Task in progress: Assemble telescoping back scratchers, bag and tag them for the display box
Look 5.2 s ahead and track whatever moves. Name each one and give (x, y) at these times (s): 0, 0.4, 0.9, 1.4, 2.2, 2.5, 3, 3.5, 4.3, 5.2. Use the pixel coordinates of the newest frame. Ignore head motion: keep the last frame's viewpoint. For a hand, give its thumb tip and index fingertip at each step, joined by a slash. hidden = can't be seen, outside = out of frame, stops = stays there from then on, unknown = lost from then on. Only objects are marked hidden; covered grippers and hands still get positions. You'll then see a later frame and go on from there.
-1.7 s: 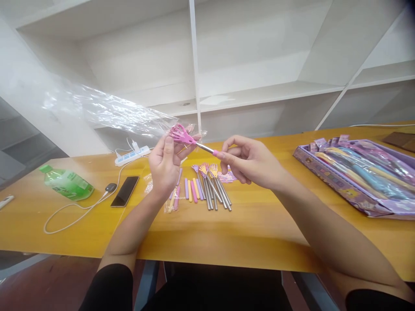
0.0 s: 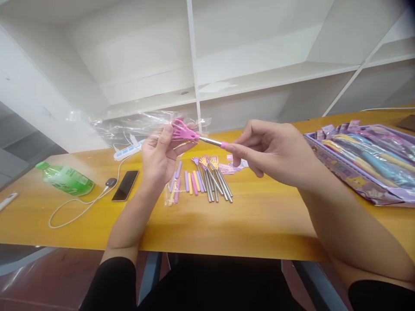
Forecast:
pink telescoping back scratcher: (214, 142) (217, 143) (218, 144) (208, 142) (172, 134) (168, 136) (178, 134) (197, 127) (183, 134) (191, 136)
clear plastic sleeve bag: (133, 126) (114, 134) (105, 141) (137, 119) (154, 126) (154, 128) (168, 124) (192, 111) (163, 109) (176, 98)
left hand: (171, 122)/(179, 122) (172, 125)/(172, 116) (182, 130)/(182, 121) (202, 137)/(210, 139) (205, 139)/(214, 146) (211, 148)/(219, 156) (213, 152)/(212, 151) (209, 149)/(212, 159) (211, 166)/(213, 161) (210, 174)/(212, 169)
right hand: (223, 151)/(243, 155) (227, 153)/(242, 159) (228, 153)/(241, 157) (213, 150)/(237, 147) (222, 147)/(222, 151) (220, 149)/(218, 154) (220, 160)/(218, 162) (212, 161)/(212, 165) (204, 167)/(215, 164) (210, 166)/(218, 175)

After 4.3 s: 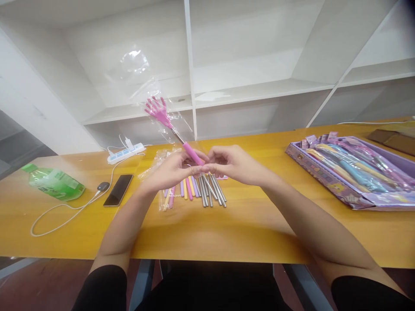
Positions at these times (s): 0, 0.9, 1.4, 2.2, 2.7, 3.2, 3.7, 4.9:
pink telescoping back scratcher: (180, 139) (188, 141) (185, 169) (188, 193) (190, 194) (192, 196) (192, 194) (199, 200)
clear plastic sleeve bag: (162, 115) (175, 105) (181, 155) (187, 179) (189, 182) (191, 184) (192, 186) (201, 193)
small purple paper tag: hidden hidden (237, 168) (237, 168) (237, 168) (239, 166) (226, 148) hidden
left hand: (206, 171)/(208, 166) (205, 178)/(208, 173) (180, 141)/(176, 128) (182, 143)/(182, 142) (185, 146)/(190, 150) (187, 147)/(195, 151) (188, 150)/(200, 154) (186, 162)/(208, 156)
right hand: (200, 172)/(211, 169) (206, 171)/(213, 179) (197, 198)/(198, 202) (199, 215)/(196, 219) (229, 166)/(228, 165) (238, 170)/(238, 164) (224, 145)/(226, 137) (216, 163)/(201, 166)

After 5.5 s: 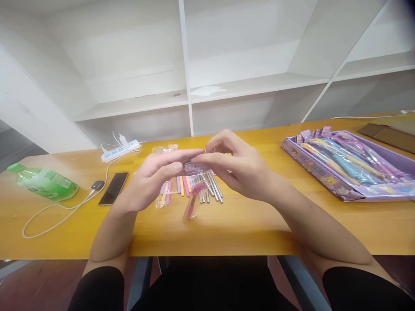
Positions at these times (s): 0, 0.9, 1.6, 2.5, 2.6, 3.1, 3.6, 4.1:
clear plastic sleeve bag: (196, 189) (191, 197) (190, 191) (193, 186) (193, 187) (198, 185) stops
small purple paper tag: (196, 168) (192, 178) (197, 164) (191, 157) (192, 157) stops
left hand: (181, 164)/(201, 151) (182, 162)/(199, 153) (194, 162)/(203, 151) (196, 166)/(196, 161) (197, 166)/(197, 161) (200, 164)/(195, 159) (197, 162)/(195, 159) (191, 160)/(197, 155)
right hand: (211, 161)/(194, 164) (206, 172)/(190, 173) (207, 155)/(203, 154) (201, 161)/(195, 166) (197, 161)/(201, 165) (192, 164)/(209, 152) (192, 164)/(200, 161) (200, 158)/(201, 156)

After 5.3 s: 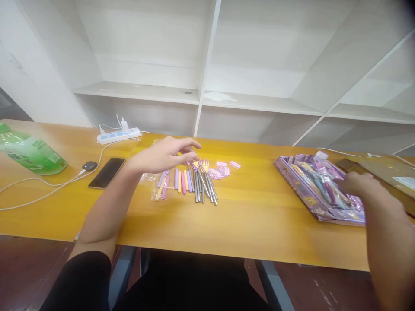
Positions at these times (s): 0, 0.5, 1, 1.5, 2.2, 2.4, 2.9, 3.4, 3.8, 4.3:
yellow-claw telescoping back scratcher: (209, 181) (209, 181) (208, 167) (214, 162) (217, 159) (225, 140) (264, 122) (276, 122) (275, 117) (281, 126)
yellow handle grip: (187, 181) (187, 181) (187, 181) (187, 181) (183, 177) (194, 164) (220, 137) (221, 136) (206, 130) (228, 130)
left hand: (197, 155)/(200, 149) (193, 150)/(196, 148) (184, 171)/(183, 168) (186, 174)/(184, 170) (189, 169)/(185, 168) (194, 156)/(192, 156) (201, 144)/(202, 141) (200, 143)/(201, 139) (189, 137)/(189, 132) (174, 128)/(183, 133)
right hand: (331, 159)/(334, 167) (203, 175)/(208, 174) (201, 167)/(206, 168) (206, 158)/(214, 165) (209, 155)/(219, 157) (217, 139)/(221, 145) (252, 120)/(244, 124) (256, 125)/(242, 125) (277, 119)/(260, 105) (271, 124)/(267, 133)

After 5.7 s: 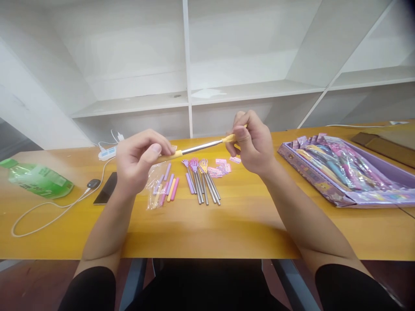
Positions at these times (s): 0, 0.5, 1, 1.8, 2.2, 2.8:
yellow-claw telescoping back scratcher: (213, 143) (210, 146) (209, 149) (216, 149) (204, 161) (199, 157)
yellow handle grip: (168, 156) (170, 157) (175, 157) (188, 161) (189, 168) (185, 165)
left hand: (162, 145)/(169, 157) (167, 144)/(169, 158) (174, 146)/(175, 159) (198, 162)/(198, 157) (199, 167)/(196, 173) (196, 163)/(194, 167)
right hand: (236, 127)/(238, 136) (229, 132)/(232, 141) (227, 135)/(230, 145) (230, 132)/(235, 140) (209, 146)/(209, 140) (210, 142)/(213, 143)

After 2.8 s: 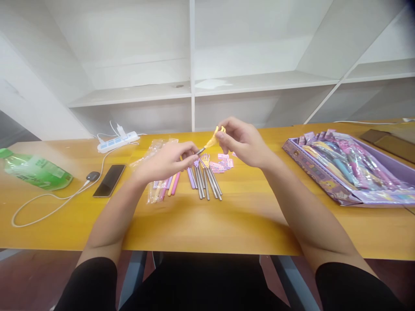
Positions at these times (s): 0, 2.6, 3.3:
yellow-claw telescoping back scratcher: (202, 150) (222, 97) (196, 141)
yellow handle grip: (187, 159) (108, 112) (173, 141)
left hand: (199, 158)/(196, 161) (128, 113)/(115, 120) (186, 143)/(171, 145)
right hand: (214, 135)/(217, 136) (318, 79)/(291, 90) (214, 141)/(214, 142)

